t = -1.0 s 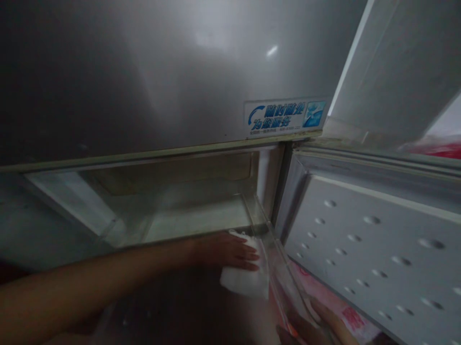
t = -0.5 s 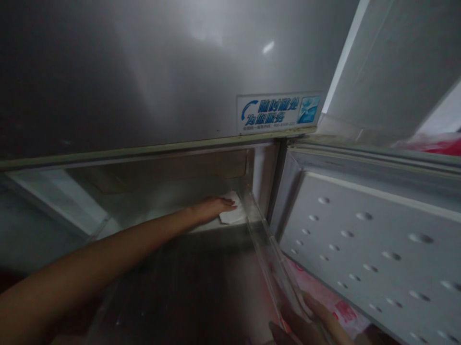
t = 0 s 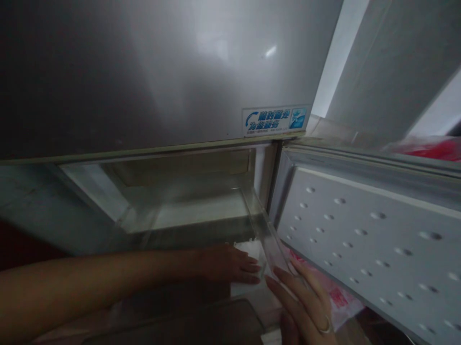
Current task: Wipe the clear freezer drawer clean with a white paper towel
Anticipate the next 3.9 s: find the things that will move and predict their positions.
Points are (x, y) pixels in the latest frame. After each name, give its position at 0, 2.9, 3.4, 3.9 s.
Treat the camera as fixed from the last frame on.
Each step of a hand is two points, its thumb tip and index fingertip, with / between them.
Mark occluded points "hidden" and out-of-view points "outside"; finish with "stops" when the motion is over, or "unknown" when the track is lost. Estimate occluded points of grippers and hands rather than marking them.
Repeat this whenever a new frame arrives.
white paper towel: (248, 268) (243, 264) (236, 204) (246, 266)
clear plastic freezer drawer: (189, 273) (174, 279) (186, 269) (175, 278)
left hand: (244, 276)/(256, 284) (240, 259)/(251, 267) (230, 201)/(239, 202) (239, 268)/(253, 274)

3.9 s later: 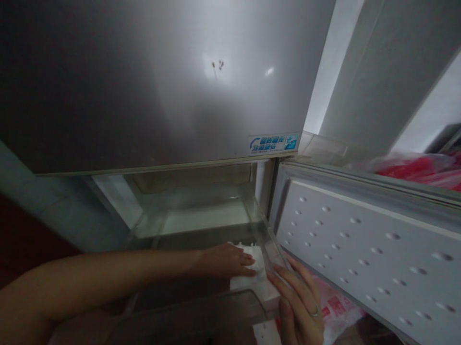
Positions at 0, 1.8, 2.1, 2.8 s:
clear plastic freezer drawer: (191, 273) (199, 267) (198, 268) (179, 282)

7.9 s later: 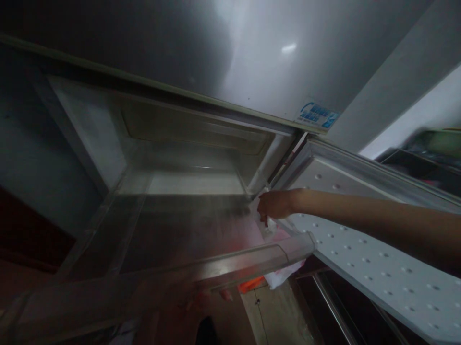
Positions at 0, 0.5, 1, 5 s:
white paper towel: hidden (246, 182) (280, 214) (250, 189)

